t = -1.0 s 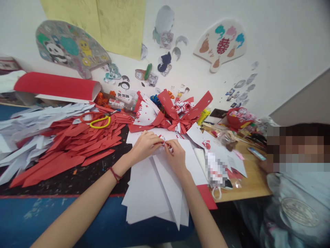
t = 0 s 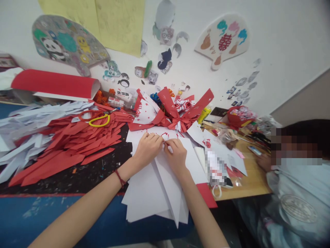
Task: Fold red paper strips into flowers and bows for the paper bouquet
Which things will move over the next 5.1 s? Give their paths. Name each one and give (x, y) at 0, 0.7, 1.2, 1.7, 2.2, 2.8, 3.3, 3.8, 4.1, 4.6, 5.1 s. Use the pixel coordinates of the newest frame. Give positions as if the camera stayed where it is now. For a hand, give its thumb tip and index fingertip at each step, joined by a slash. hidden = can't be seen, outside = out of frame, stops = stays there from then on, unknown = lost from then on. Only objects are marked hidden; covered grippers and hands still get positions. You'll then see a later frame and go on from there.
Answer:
left hand: (161, 142)/(161, 143) (156, 147)/(157, 150) (157, 143)/(158, 144) (156, 145)/(158, 147) (159, 145)/(159, 146) (162, 145)/(161, 147) (160, 140)/(160, 143) (161, 141)/(161, 144) (162, 138)/(162, 140) (164, 139)/(163, 140) (165, 139)/(162, 142)
right hand: (167, 144)/(163, 143) (163, 147)/(161, 150) (162, 145)/(161, 145) (166, 147)/(162, 149) (164, 145)/(162, 146) (165, 144)/(163, 148) (164, 144)/(163, 146) (167, 143)/(165, 148) (163, 145)/(166, 145) (167, 143)/(166, 140) (167, 144)/(164, 142)

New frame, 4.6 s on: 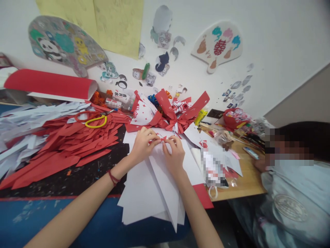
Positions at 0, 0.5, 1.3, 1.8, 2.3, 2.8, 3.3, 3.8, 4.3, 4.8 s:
left hand: (161, 139)/(160, 141) (162, 140)/(159, 143) (157, 135)/(156, 138) (161, 137)/(159, 139) (160, 138)/(159, 139) (157, 135)/(156, 136) (159, 137)/(158, 138) (162, 137)/(159, 138) (166, 142)/(166, 136) (160, 139)/(160, 136)
right hand: (165, 144)/(163, 141) (164, 145)/(161, 143) (164, 145)/(160, 144) (166, 145)/(162, 144) (169, 140)/(169, 133) (165, 140)/(165, 135) (164, 140)/(162, 133) (164, 142)/(163, 134) (162, 143)/(169, 135) (166, 140)/(169, 136)

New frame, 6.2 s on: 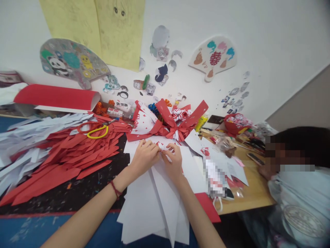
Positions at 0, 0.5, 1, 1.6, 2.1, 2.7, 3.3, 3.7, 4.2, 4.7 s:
left hand: (158, 150)/(158, 151) (158, 156)/(156, 159) (158, 156)/(158, 156) (162, 154)/(160, 154) (161, 153)/(160, 152) (162, 148)/(161, 149) (162, 151)/(160, 154) (162, 152)/(158, 154) (162, 149)/(159, 152) (159, 144)/(159, 145)
right hand: (163, 152)/(161, 154) (164, 153)/(163, 157) (164, 156)/(161, 157) (168, 151)/(165, 154) (166, 153)/(166, 155) (163, 154)/(162, 147) (159, 162)/(162, 146) (158, 161)/(161, 148) (160, 162)/(162, 150) (161, 158)/(162, 147)

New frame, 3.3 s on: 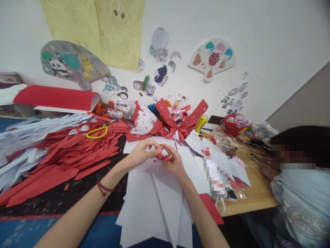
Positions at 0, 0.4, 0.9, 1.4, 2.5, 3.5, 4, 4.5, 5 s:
left hand: (163, 150)/(160, 153) (162, 151)/(159, 153) (162, 148)/(159, 151) (159, 142)/(160, 144) (161, 150)/(161, 151) (159, 155)/(159, 157) (158, 154)/(158, 155) (160, 152)/(160, 151) (160, 151)/(158, 152)
right hand: (159, 161)/(162, 145) (159, 161)/(161, 148) (160, 161)/(163, 149) (161, 158)/(163, 146) (164, 152)/(165, 149) (164, 155)/(162, 161) (162, 156)/(162, 156) (165, 153)/(164, 156) (166, 152)/(165, 156)

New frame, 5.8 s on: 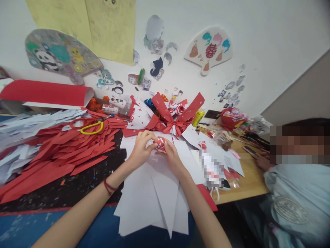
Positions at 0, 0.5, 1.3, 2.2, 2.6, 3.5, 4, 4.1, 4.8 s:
right hand: (166, 142)/(160, 137) (162, 145)/(157, 143) (161, 146)/(157, 141) (160, 148)/(161, 138) (161, 147)/(161, 138) (161, 147)/(160, 141) (161, 147)/(159, 141) (162, 147)/(160, 141) (162, 148)/(160, 146)

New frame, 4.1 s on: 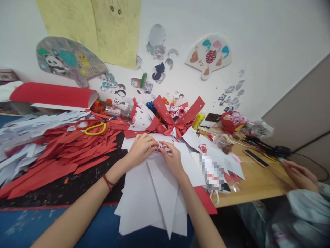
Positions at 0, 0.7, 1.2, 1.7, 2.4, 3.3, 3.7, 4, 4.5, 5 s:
left hand: (157, 147)/(159, 146) (158, 147)/(158, 148) (159, 148)/(159, 148) (155, 151)/(156, 154) (155, 149)/(156, 151) (159, 150)/(158, 150) (159, 151)/(158, 152) (159, 146)/(158, 145) (160, 145)/(159, 145) (159, 144)/(156, 147)
right hand: (162, 148)/(160, 142) (163, 149)/(160, 147) (163, 149)/(161, 150) (160, 152)/(158, 156) (160, 151)/(159, 151) (164, 150)/(162, 152) (160, 152)/(160, 154) (169, 143)/(161, 138) (169, 141)/(159, 144) (162, 147)/(157, 151)

